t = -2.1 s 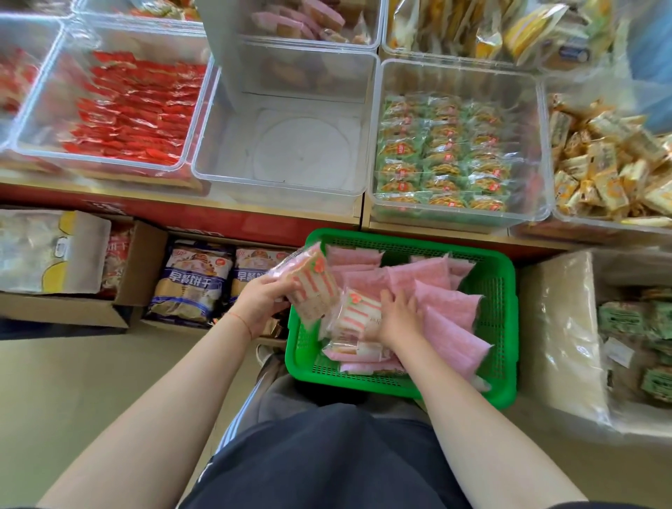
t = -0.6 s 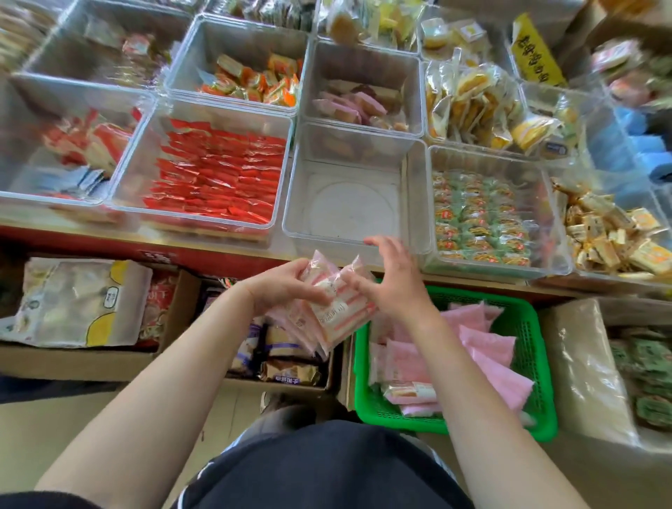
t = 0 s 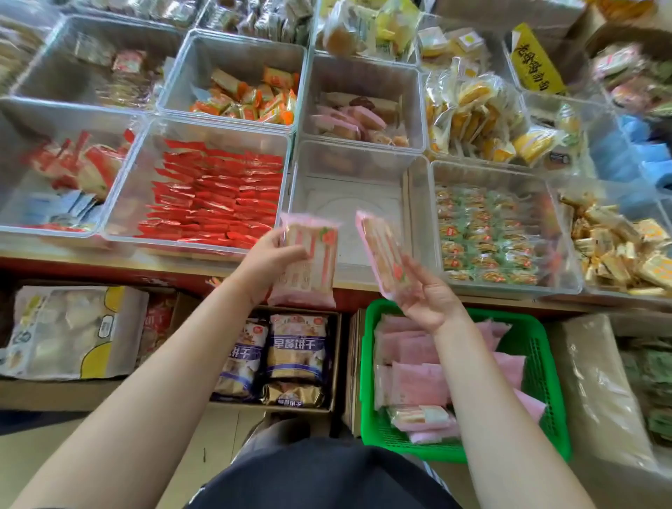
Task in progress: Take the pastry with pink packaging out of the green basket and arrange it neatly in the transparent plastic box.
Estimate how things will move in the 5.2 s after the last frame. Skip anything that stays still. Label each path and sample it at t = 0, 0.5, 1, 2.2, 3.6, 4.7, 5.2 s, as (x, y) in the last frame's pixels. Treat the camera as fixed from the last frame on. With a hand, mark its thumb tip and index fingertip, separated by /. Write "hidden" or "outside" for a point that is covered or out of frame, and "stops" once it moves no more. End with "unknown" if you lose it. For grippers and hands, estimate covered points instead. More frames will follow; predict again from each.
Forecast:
pink-wrapped pastry: (306, 262) (345, 258) (343, 263) (336, 260) stops
pink-wrapped pastry: (385, 257) (393, 215) (359, 271) (365, 246) stops
pink-wrapped pastry: (397, 344) (397, 344) (397, 344) (393, 346) (396, 340) (352, 353) (340, 357)
pink-wrapped pastry: (397, 323) (397, 323) (397, 323) (397, 323) (397, 323) (400, 330) (400, 337)
left hand: (308, 256)/(310, 243) (346, 254)/(343, 254) (335, 252)/(331, 259) (369, 349)/(362, 346) (362, 330)/(362, 328) (357, 309)/(373, 326) (343, 316)/(357, 339)
right hand: (397, 259)/(383, 257) (403, 209)/(402, 194) (365, 259)/(380, 272) (408, 353)/(407, 327) (407, 331)/(407, 336) (397, 334)/(391, 318) (393, 337)/(388, 326)

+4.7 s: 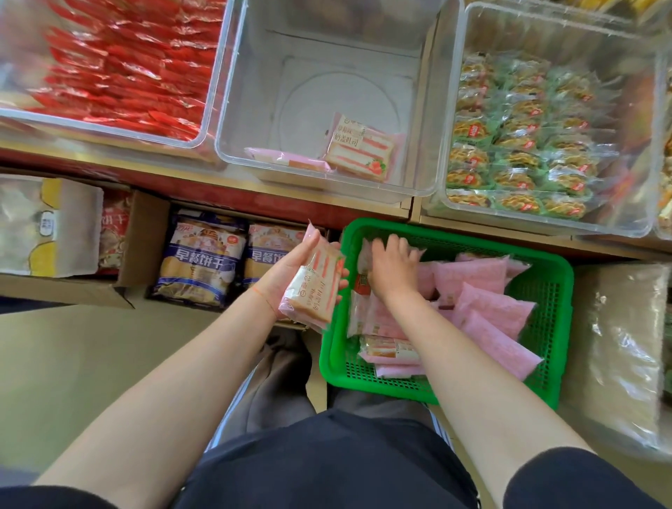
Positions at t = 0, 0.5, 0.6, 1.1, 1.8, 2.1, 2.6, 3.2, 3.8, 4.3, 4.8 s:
pink-wrapped pastry: (362, 149) (362, 149) (362, 149) (362, 149) (362, 149) (362, 149) (362, 149) (362, 149) (362, 149) (354, 146) (369, 165)
pink-wrapped pastry: (314, 281) (302, 284) (298, 282) (277, 255) (255, 185) (271, 34) (316, 148) (319, 150) (319, 151) (318, 155) (321, 157)
pink-wrapped pastry: (386, 257) (385, 265) (385, 260) (391, 253) (387, 154) (382, 110) (378, 130) (355, 143) (357, 172) (371, 177) (371, 177)
left hand: (319, 231)/(345, 252) (303, 238)/(326, 265) (300, 237)/(322, 261) (275, 222)/(303, 240) (255, 163)/(268, 163) (269, 39)/(265, 13) (326, 143)/(316, 132) (311, 147)/(308, 139) (309, 148)/(308, 135) (307, 149)/(307, 138) (309, 153)/(314, 141)
right hand: (380, 262)/(377, 243) (375, 266)/(372, 252) (376, 262)/(376, 257) (367, 220)/(320, 225) (429, 94)/(356, 130) (405, 81)/(372, 93) (405, 111)/(389, 102) (394, 109)/(401, 139) (359, 166)/(389, 162) (335, 158)/(370, 141) (367, 155)/(367, 150)

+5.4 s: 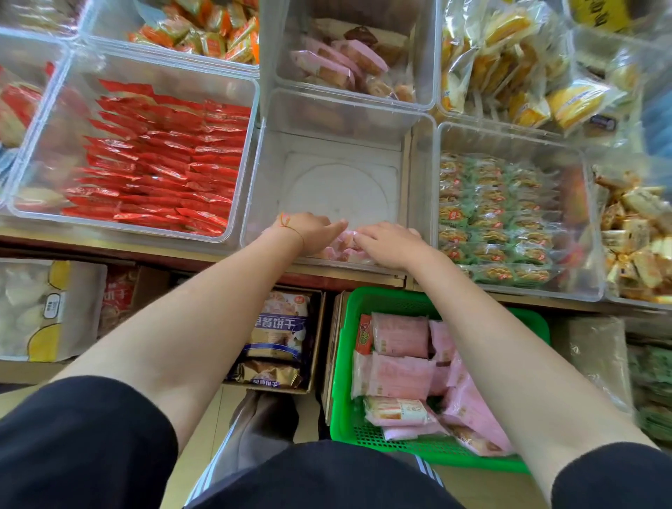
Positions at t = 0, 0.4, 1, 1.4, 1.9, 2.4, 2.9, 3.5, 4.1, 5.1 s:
pink-wrapped pastry: (355, 241) (374, 238) stops
pink-wrapped pastry: (328, 244) (302, 236) stops
pink-wrapped pastry: (400, 377) (400, 377) (387, 377) (392, 344) (353, 346) (331, 353) (329, 356) (322, 361) (281, 335) (332, 167)
pink-wrapped pastry: hidden hidden (408, 396) (408, 396) (408, 396) (385, 379) (383, 386) (402, 380) (305, 413) (402, 180)
left hand: (343, 226)/(324, 242) (341, 253)/(333, 262) (346, 345)/(338, 321) (360, 323)/(344, 314) (345, 343)/(342, 331) (341, 349)/(328, 340) (337, 351)/(329, 347) (331, 355)/(329, 350) (296, 309)/(319, 307) (329, 163)/(325, 158)
right hand: (359, 231)/(351, 231) (386, 231)/(378, 231) (392, 386)/(388, 362) (384, 325)/(385, 322) (397, 322)/(388, 323) (371, 393)/(371, 353) (377, 391)/(373, 358) (383, 359)/(390, 345) (352, 362)/(302, 336) (394, 182)/(405, 162)

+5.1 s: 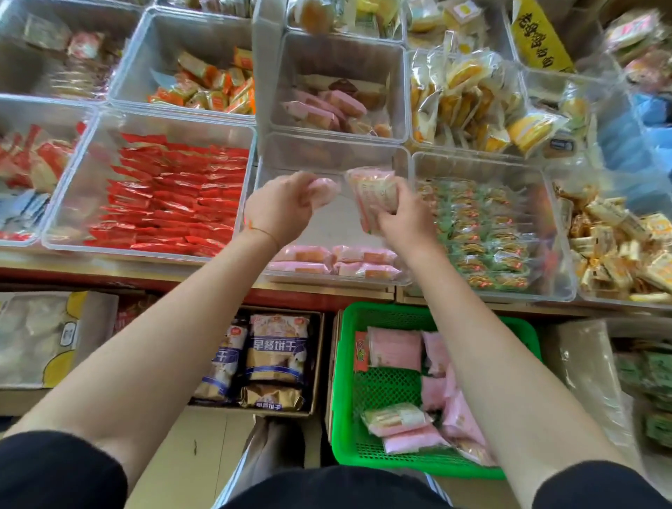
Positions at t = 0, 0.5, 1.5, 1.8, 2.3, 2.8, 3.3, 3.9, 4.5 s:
pink-wrapped pastry: (318, 192) (311, 238) (301, 242) stops
pink-wrapped pastry: (374, 197) (350, 234) (359, 241) stops
pink-wrapped pastry: (396, 420) (396, 420) (396, 420) (379, 425) (401, 426) (403, 428) (397, 411) (373, 378) (287, 332)
pink-wrapped pastry: (413, 441) (413, 441) (413, 441) (413, 441) (390, 409) (395, 405) (412, 390) (418, 368) (363, 321)
left hand: (315, 188)/(312, 185) (310, 235)/(315, 235) (326, 358)/(322, 351) (335, 390)/(330, 373) (340, 398)/(335, 375) (395, 420)/(390, 413) (412, 387)/(402, 387) (376, 354)/(395, 348) (282, 302)/(294, 301)
right hand: (372, 202)/(381, 185) (354, 242)/(345, 233) (348, 361)/(345, 359) (402, 451)/(383, 410) (391, 427)/(393, 393) (390, 414)/(395, 390) (401, 396)/(407, 378) (405, 377)/(404, 350) (378, 295)/(363, 294)

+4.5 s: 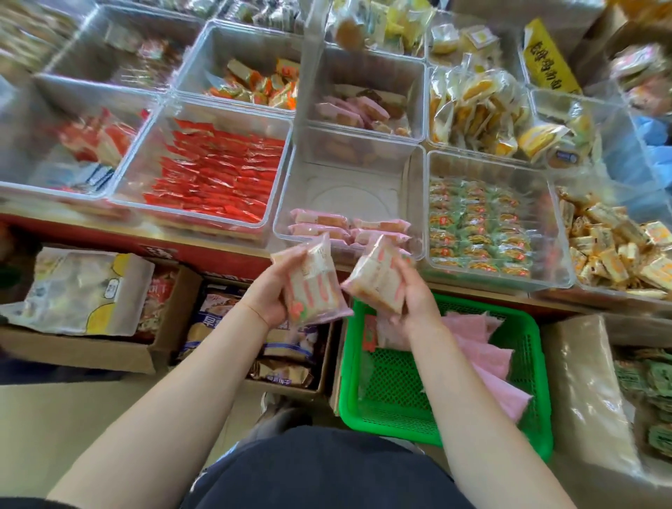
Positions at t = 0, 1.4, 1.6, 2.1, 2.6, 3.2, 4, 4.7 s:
pink-wrapped pastry: (312, 281) (307, 180) (313, 163) (335, 210) (337, 215) (334, 204) stops
pink-wrapped pastry: (378, 276) (389, 181) (392, 181) (372, 208) (364, 224) (372, 202) stops
pink-wrapped pastry: (391, 334) (391, 334) (391, 334) (391, 334) (391, 334) (391, 334) (389, 344) (416, 330)
left hand: (309, 254)/(319, 258) (307, 189)/(313, 182) (315, 168)/(320, 162) (326, 204)/(334, 203) (338, 208)/(332, 208) (356, 247)/(351, 257) (358, 309)/(351, 316) (426, 319)/(427, 323)
right hand: (392, 257)/(378, 259) (382, 186)/(381, 178) (390, 169)/(384, 172) (387, 202)/(371, 193) (366, 213)/(363, 212) (381, 236)/(372, 250) (401, 365)/(399, 329) (433, 321)/(416, 331)

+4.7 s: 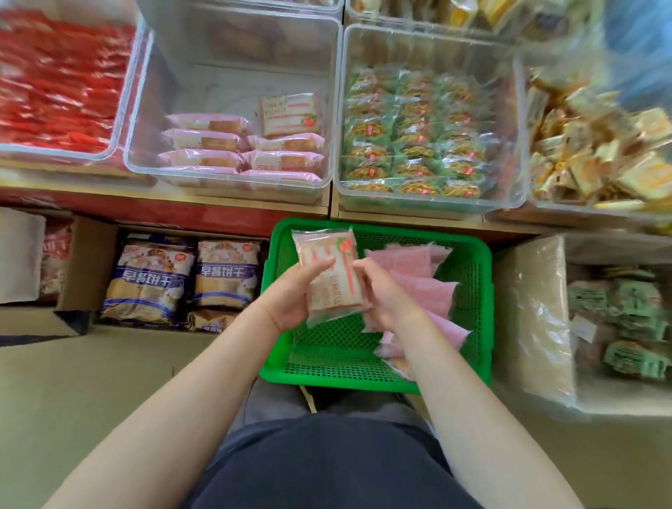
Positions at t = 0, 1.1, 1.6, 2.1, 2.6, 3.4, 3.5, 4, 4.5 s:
pink-wrapped pastry: (331, 273) (311, 277) (215, 239) (137, 107) (225, 89) (232, 112) stops
pink-wrapped pastry: (359, 281) (328, 239) (205, 192) (199, 103) (276, 55) (260, 117) (263, 124) (289, 134) (289, 134)
left hand: (335, 260)/(345, 263) (307, 246)/(329, 253) (214, 194)/(249, 198) (163, 111)/(174, 102) (212, 86)/(218, 86) (234, 118)/(230, 112) (232, 118)/(231, 112) stops
right hand: (350, 261)/(331, 273) (339, 255)/(339, 236) (235, 217)/(198, 205) (194, 99)/(214, 103) (273, 59)/(286, 53) (269, 124)/(265, 117) (255, 131)/(269, 134) (288, 116)/(292, 95) (272, 108)/(277, 109)

